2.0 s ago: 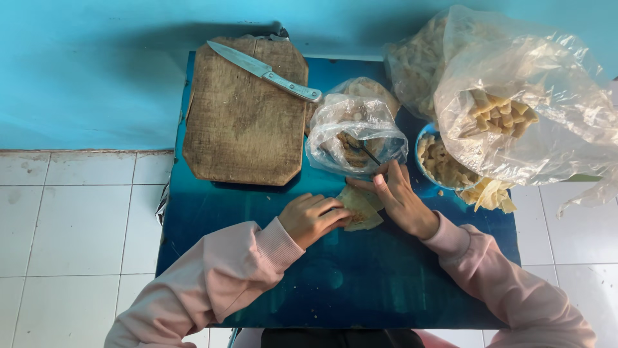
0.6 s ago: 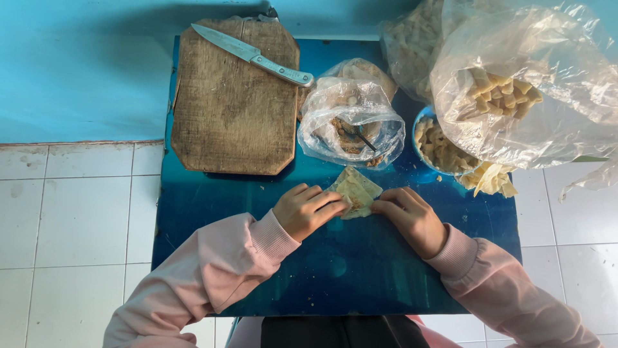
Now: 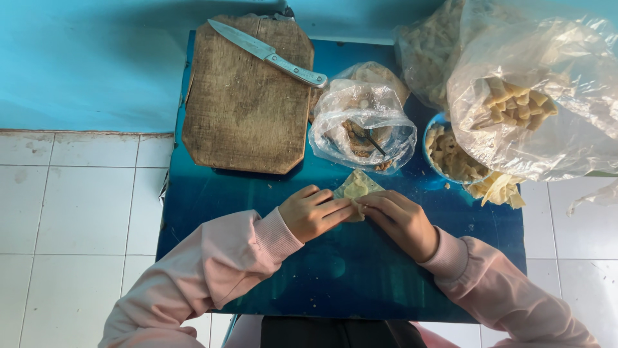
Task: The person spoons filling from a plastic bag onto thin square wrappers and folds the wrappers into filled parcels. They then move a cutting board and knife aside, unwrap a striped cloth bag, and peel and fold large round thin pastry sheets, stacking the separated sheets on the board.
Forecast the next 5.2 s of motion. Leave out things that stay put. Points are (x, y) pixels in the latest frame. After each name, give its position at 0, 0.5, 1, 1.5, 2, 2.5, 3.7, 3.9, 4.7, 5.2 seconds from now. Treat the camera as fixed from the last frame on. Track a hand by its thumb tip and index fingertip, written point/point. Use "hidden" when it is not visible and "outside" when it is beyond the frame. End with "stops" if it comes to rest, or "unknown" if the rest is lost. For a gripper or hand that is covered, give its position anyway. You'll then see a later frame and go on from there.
thin pastry wrapper: (358, 192) (375, 158) (381, 145) (413, 157) (454, 210) (474, 205) (495, 248) (504, 232) (481, 183) (468, 183)
left hand: (342, 218)/(352, 207) (358, 184)/(365, 176) (366, 168)/(377, 157) (404, 186)/(405, 170) (445, 229)/(449, 224) (463, 219)/(467, 210) (490, 262)/(477, 253) (499, 245)/(493, 235) (468, 201)/(469, 193) (458, 198)/(459, 191)
right hand: (365, 213)/(362, 200) (386, 185)/(375, 168) (395, 174)/(382, 154) (426, 183)/(415, 172) (461, 229)/(461, 221) (481, 223)/(484, 215) (508, 264)/(504, 255) (516, 246)/(512, 236) (489, 205)/(491, 193) (475, 200)/(476, 189)

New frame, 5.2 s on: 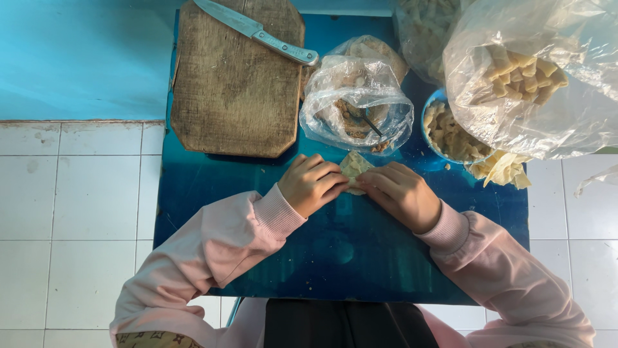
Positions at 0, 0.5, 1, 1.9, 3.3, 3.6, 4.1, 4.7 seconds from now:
thin pastry wrapper: (355, 171) (363, 198) (379, 238) (406, 233) (413, 246) (419, 237) (409, 244) (408, 249)
left hand: (346, 189)/(345, 181) (360, 210)/(355, 202) (370, 249)/(363, 240) (398, 243)/(389, 233) (402, 255)/(400, 249) (406, 243)/(407, 238) (401, 239)/(406, 231) (392, 247)/(402, 236)
right hand: (362, 192)/(360, 179) (372, 212)/(369, 202) (394, 265)/(387, 256) (416, 256)/(414, 243) (424, 270)/(423, 257) (429, 256)/(427, 244) (420, 248)/(419, 239) (414, 265)/(415, 248)

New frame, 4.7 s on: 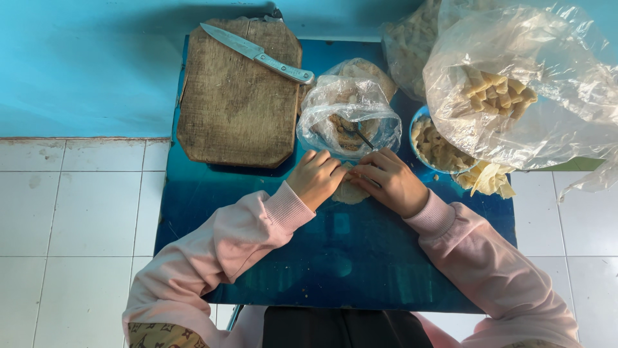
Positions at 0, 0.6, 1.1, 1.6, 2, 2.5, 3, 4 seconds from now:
thin pastry wrapper: (349, 172) (348, 173) (347, 175) (350, 176) (372, 205) outside hidden hidden
left hand: (339, 174)/(345, 164) (338, 174)/(344, 166) (336, 177)/(343, 164) (329, 206)/(321, 194) (336, 226)/(328, 216) (347, 212)/(337, 202) (348, 215)/(362, 196) (321, 197)/(335, 189)
right hand: (353, 183)/(351, 168) (357, 179)/(356, 169) (360, 186)/(355, 170) (361, 179)/(359, 164) (380, 222)/(383, 204) outside outside (436, 171)/(447, 150)

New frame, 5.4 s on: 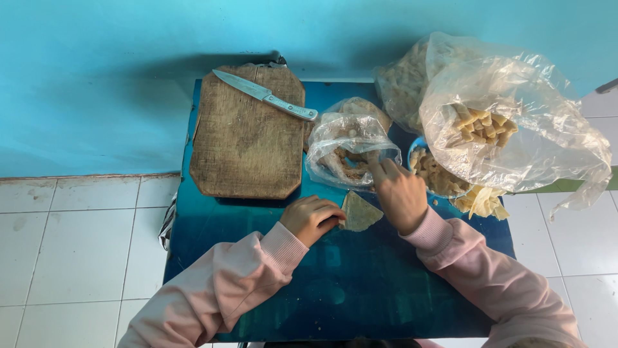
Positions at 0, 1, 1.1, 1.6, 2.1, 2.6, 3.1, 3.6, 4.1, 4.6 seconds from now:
thin pastry wrapper: (359, 212) (357, 213) (357, 212) (364, 212) (362, 208) (360, 204) (362, 205) (363, 198) (359, 191) (356, 193)
small dark spoon: (363, 158) (363, 169) (366, 170) (376, 206) (369, 205) (375, 184) (357, 164) stops
left hand: (337, 223)/(340, 217) (336, 224)/(337, 217) (337, 225)/(337, 218) (348, 215)/(345, 208) (349, 211)/(344, 205) (345, 208)/(341, 200) (350, 207)/(353, 189) (354, 201)/(356, 190) (351, 197)/(354, 188) (351, 201)/(351, 193)
right hand: (383, 176)/(374, 159) (386, 183)/(374, 168) (388, 181)/(380, 169) (397, 211)/(393, 200) (401, 218)/(386, 196) (402, 198)/(391, 180) (373, 179)/(371, 155) (397, 203)/(384, 189) (387, 197)/(376, 180) (369, 199)/(363, 188)

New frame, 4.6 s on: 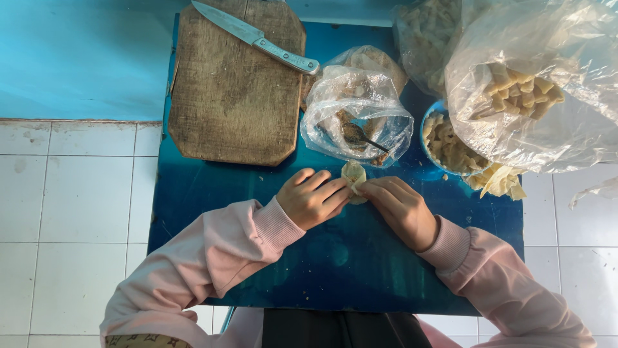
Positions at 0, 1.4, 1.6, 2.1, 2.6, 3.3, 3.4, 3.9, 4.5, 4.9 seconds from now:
thin pastry wrapper: (354, 182) (354, 190) (354, 189) (353, 183) (352, 184) (350, 192) stops
left hand: (346, 197)/(347, 187) (348, 206)/(344, 203) (347, 203)/(345, 199) (342, 200)/(342, 194) (342, 204)/(343, 195) (339, 204)/(343, 199) (340, 203)/(342, 198) (339, 204)/(338, 200) (341, 201)/(337, 196) (339, 196)/(332, 194)
right hand: (368, 198)/(362, 185) (367, 205)/(367, 194) (368, 207)/(363, 196) (372, 205)/(360, 192) (367, 207)/(360, 196) (365, 212)/(361, 201) (363, 208)/(361, 198) (362, 204)/(359, 198) stops

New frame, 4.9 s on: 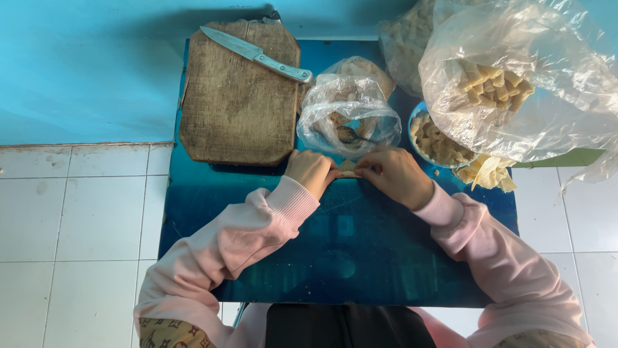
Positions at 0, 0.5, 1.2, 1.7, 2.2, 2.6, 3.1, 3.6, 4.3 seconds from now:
thin pastry wrapper: (348, 170) (346, 168) (345, 167) (350, 166) (348, 158) (345, 155) (349, 150) (350, 147) (349, 143)
left hand: (341, 172)/(334, 172) (340, 172)/(336, 171) (335, 168)/(332, 170) (349, 170)/(346, 164) (347, 160)/(343, 157) (348, 160)/(340, 154) (350, 155)/(342, 152) (347, 154)/(345, 148) (335, 153)/(343, 141)
right hand: (359, 173)/(359, 167) (359, 180)/(355, 169) (359, 178)/(354, 167) (361, 177)/(352, 163) (359, 168)/(356, 156) (358, 164)/(352, 152) (358, 159)/(355, 145) (360, 159)/(355, 144) (360, 158)/(355, 140)

